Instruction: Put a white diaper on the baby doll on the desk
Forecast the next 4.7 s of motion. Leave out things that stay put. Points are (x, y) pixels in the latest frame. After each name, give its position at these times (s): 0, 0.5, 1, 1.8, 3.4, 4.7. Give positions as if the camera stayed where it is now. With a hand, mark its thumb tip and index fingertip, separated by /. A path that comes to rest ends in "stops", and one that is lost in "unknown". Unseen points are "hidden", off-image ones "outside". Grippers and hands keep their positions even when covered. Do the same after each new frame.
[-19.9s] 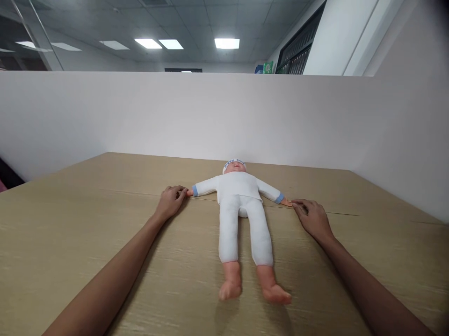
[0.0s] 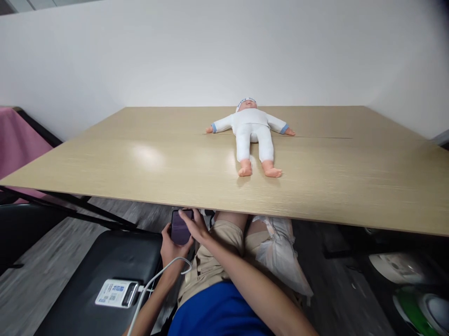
left hand: (192, 235)/(170, 223) (185, 232)/(178, 220) (177, 228)/(181, 223) (177, 228)/(189, 228) stops
right hand: (183, 211)/(182, 212) (196, 211)/(190, 228) unknown

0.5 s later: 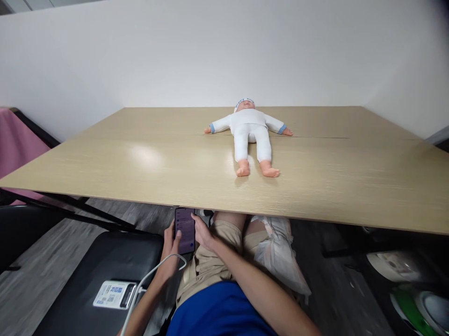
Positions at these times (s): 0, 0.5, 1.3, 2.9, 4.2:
left hand: (183, 232)/(177, 220) (175, 229)/(180, 223) (176, 229)/(187, 228) stops

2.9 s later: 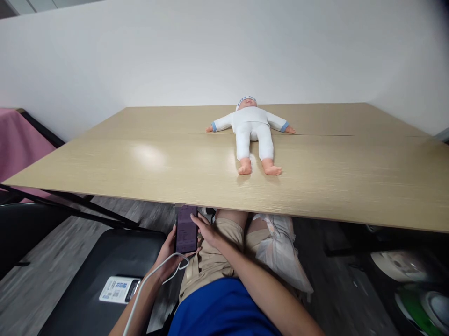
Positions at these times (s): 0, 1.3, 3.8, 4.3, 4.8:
smartphone with white cable: (186, 230) (186, 230) (186, 230) (181, 229) (173, 228)
left hand: (181, 227)/(192, 224) (181, 227)/(191, 225) (179, 228)/(191, 225) (173, 226)/(186, 223) (166, 228)/(177, 224)

